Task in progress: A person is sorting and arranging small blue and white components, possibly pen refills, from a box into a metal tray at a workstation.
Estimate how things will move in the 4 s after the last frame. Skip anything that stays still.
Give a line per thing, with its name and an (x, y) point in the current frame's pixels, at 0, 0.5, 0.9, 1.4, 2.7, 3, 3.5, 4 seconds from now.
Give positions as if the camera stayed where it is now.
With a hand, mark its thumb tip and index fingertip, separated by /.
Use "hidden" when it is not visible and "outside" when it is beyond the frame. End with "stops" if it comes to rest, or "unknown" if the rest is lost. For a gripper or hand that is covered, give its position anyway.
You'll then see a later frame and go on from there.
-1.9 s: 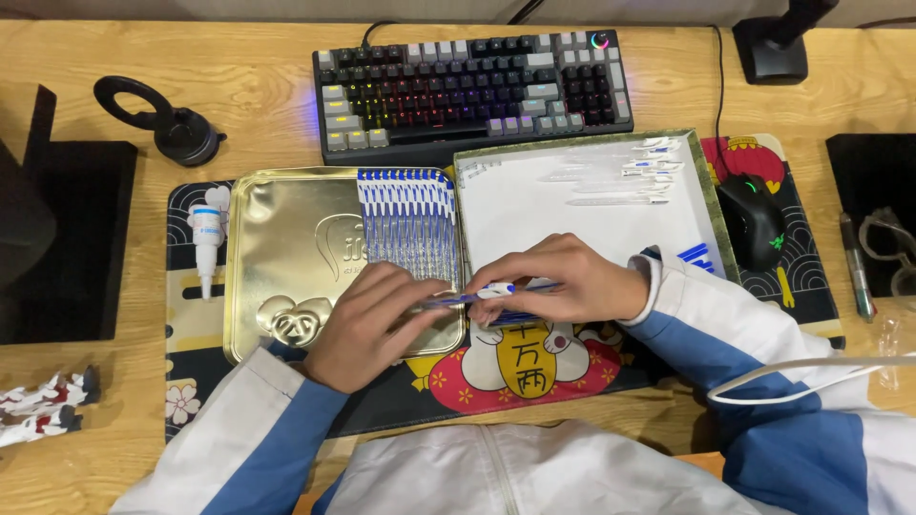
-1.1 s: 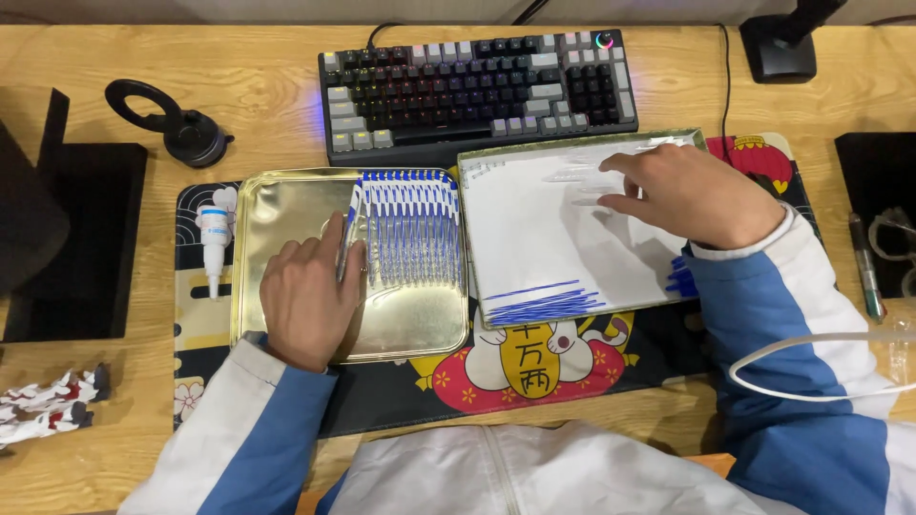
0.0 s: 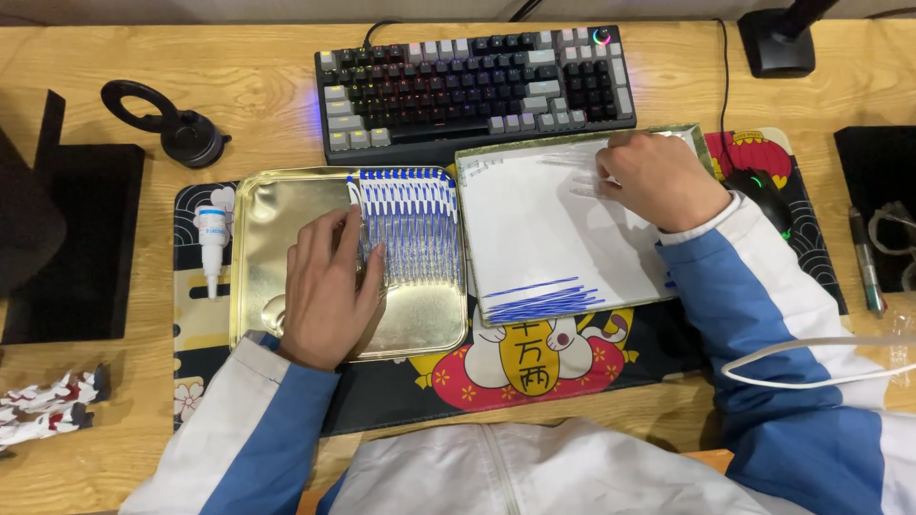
clear pen barrel with white clip: hidden (599, 180) (570, 185) (536, 210) (477, 260) (480, 262) (480, 263) (472, 255)
left hand: (381, 251)/(359, 210) (379, 250)/(354, 213) (376, 246)/(356, 212) (364, 235)/(356, 205) (422, 287)/(436, 269) (423, 286)/(435, 267) (423, 288)/(438, 267) (414, 284)/(429, 262)
right hand: (608, 186)/(613, 178) (582, 182)/(603, 173) (558, 183)/(560, 179) (532, 213)/(529, 210) (513, 234)/(487, 213) (490, 231)/(479, 191) (511, 216)/(497, 205) (521, 210)/(518, 206)

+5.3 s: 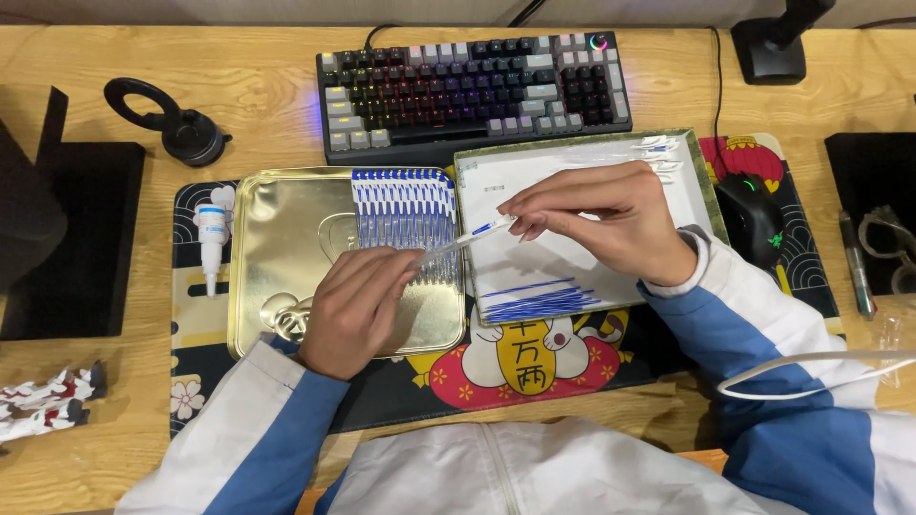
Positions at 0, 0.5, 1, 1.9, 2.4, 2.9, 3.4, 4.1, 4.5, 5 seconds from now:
clear pen barrel with white clip: (462, 240) (465, 250) (463, 251) (461, 253) (465, 255) (463, 261) (468, 262) (469, 261) (468, 262) (461, 258)
small metal spring: (517, 219) (518, 229) (515, 233) (513, 236) (521, 236) (520, 250) (522, 245) hidden hidden hidden
blue ink refill: hidden hidden hidden hidden hidden hidden hidden hidden (536, 293) (551, 275)
left hand: (409, 277)/(421, 255) (414, 280)/(422, 267) (413, 282)/(421, 269) (411, 279)/(420, 273) (411, 279)/(423, 274) (408, 279)/(420, 273) (414, 284)/(430, 273) (414, 284)/(428, 273) stops
right hand: (529, 214)/(511, 215) (526, 224)/(516, 225) (526, 234)/(516, 232) (523, 236)/(511, 232) (537, 232)/(524, 229) (537, 262)/(526, 260) (541, 243)/(529, 240) (526, 284)/(519, 266) (523, 305)/(527, 299) (551, 287)/(531, 282)

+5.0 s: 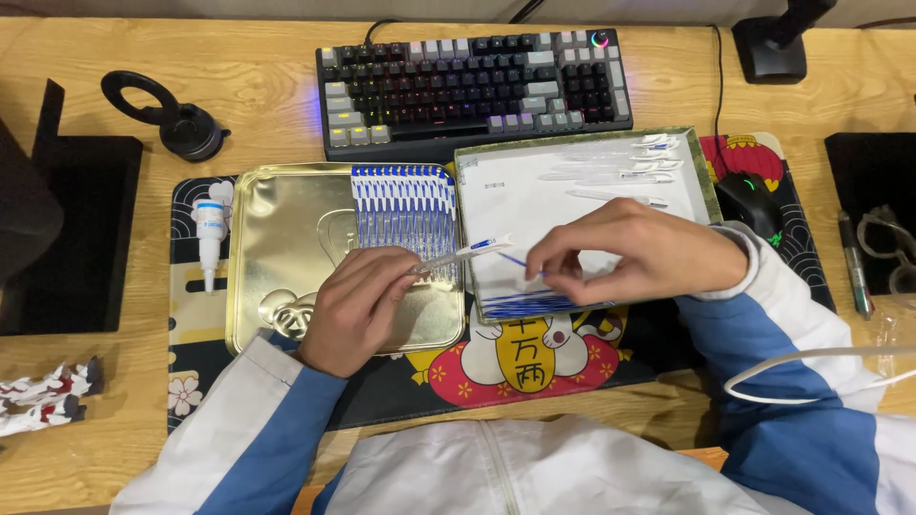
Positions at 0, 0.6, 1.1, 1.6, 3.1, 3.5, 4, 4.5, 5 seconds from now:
blue ink refill: (551, 272) (634, 200) (600, 204) (474, 259) (459, 264) (462, 264) (464, 268) (462, 257) (462, 259)
blue pen plunger: hidden hidden hidden hidden (676, 267) (638, 239) (545, 236) (563, 224) (563, 234)
right hand: (551, 283)/(532, 279) (606, 211)/(582, 227) (572, 215)/(550, 234) (575, 268)/(551, 244) (681, 275)/(679, 271) (618, 248)/(607, 238) (531, 251)/(524, 252) (551, 231)/(538, 223) (535, 248)/(529, 240)

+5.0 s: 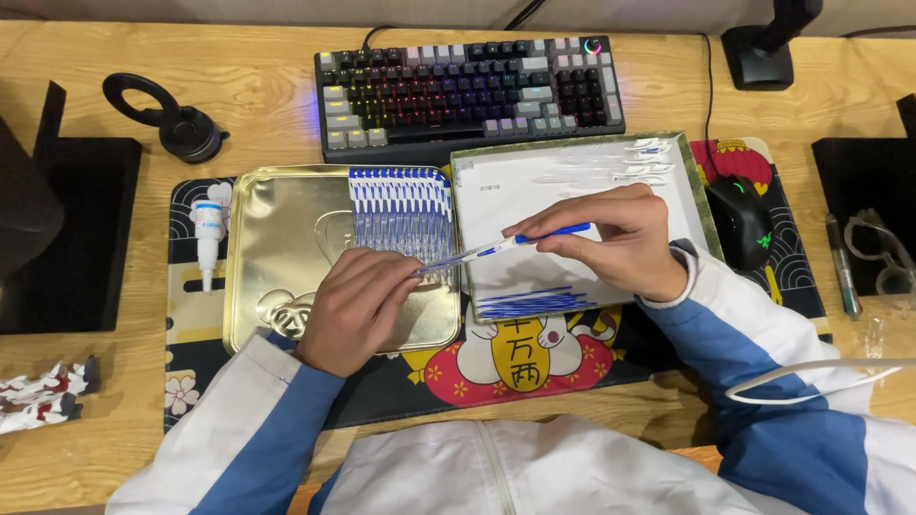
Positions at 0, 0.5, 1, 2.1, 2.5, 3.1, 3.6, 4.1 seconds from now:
clear pen barrel with white clip: (468, 255) (461, 260) (461, 260) (471, 280) (476, 279) (458, 280) (331, 232) (348, 234)
blue ink refill: (458, 257) (453, 261) (454, 261) (460, 280) (465, 279) (452, 286) (333, 237) (348, 239)
blue pen plunger: (555, 232) (535, 239) (522, 244) (517, 271) (519, 272) (489, 251) (319, 188) (342, 187)
left hand: (415, 283)/(424, 264) (414, 285)/(425, 266) (411, 284)/(423, 262) (417, 293)/(432, 272) (422, 294)/(437, 273) (433, 312)/(450, 276) (345, 254)/(323, 213) (355, 258)/(342, 225)
right hand: (528, 245)/(523, 238) (520, 251)/(508, 245) (512, 257)/(489, 247) (498, 288)/(475, 274) (483, 292)/(465, 279) (481, 274)/(454, 226) (536, 191)/(521, 176) (552, 171)/(542, 168)

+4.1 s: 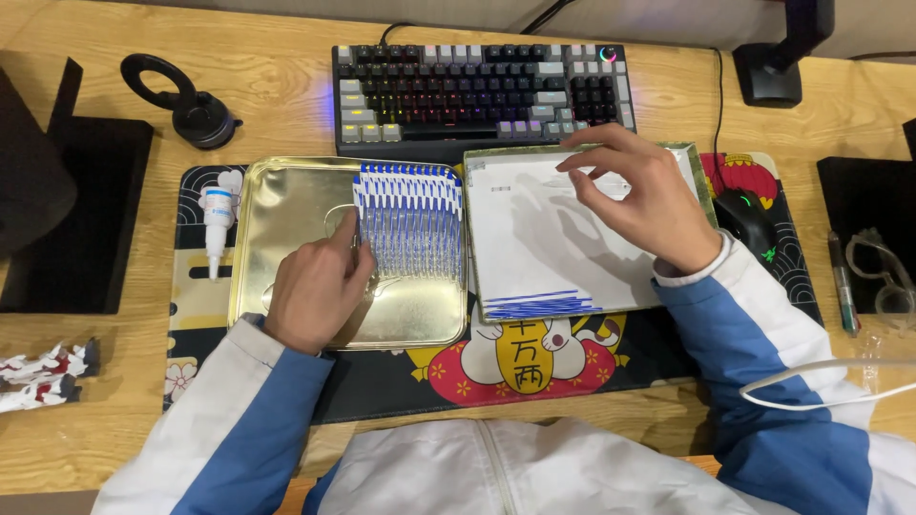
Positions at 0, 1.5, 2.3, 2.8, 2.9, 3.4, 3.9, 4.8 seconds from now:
clear pen barrel with white clip: hidden (600, 184) (583, 208) (493, 288) (489, 286) (454, 261) (471, 251) (479, 249)
left hand: (367, 250)/(354, 218) (368, 235)/(356, 205) (367, 221)/(351, 183) (448, 292)/(465, 257) (451, 298)/(473, 275) (425, 278)/(436, 258) stops
right hand: (571, 173)/(561, 169) (593, 198)/(600, 189) (565, 210)/(551, 193) (495, 299)/(480, 298) (487, 300)/(470, 296) (533, 180)/(520, 174) (520, 207)/(518, 203) (521, 207)/(517, 206)

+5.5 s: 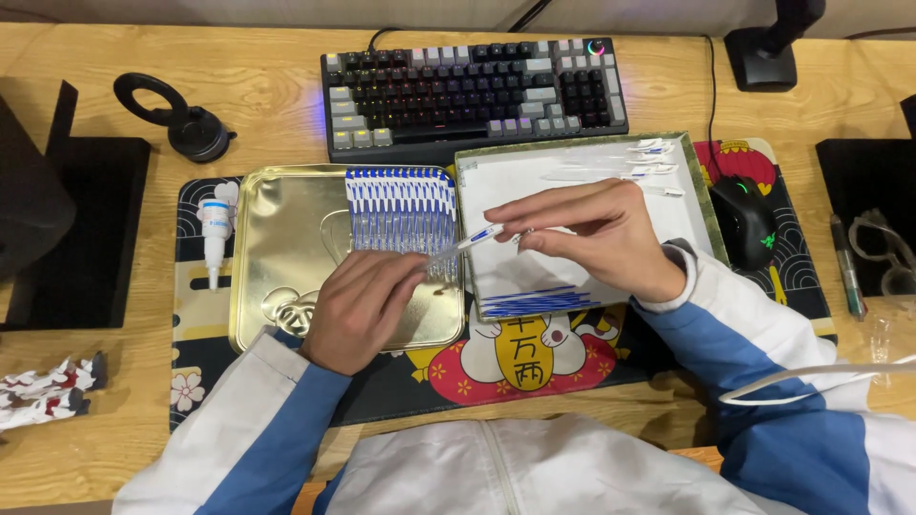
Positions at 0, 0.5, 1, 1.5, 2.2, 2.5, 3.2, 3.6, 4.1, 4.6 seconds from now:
clear pen barrel with white clip: (458, 248) (469, 267) (460, 265) (462, 266) (470, 267) (465, 267) (455, 261) (454, 260) (472, 272) (470, 270)
blue ink refill: hidden hidden hidden hidden (531, 277) (533, 279) (588, 222) (578, 229) (469, 272) (464, 272)
right hand: (517, 241)/(506, 230) (511, 262)/(497, 249) (506, 262)/(495, 244) (531, 304)/(527, 298) (531, 294)/(539, 292) (537, 291)/(507, 301) (598, 221)/(569, 238) (587, 230)/(562, 247) (528, 288)/(487, 235) (650, 280)/(637, 252)

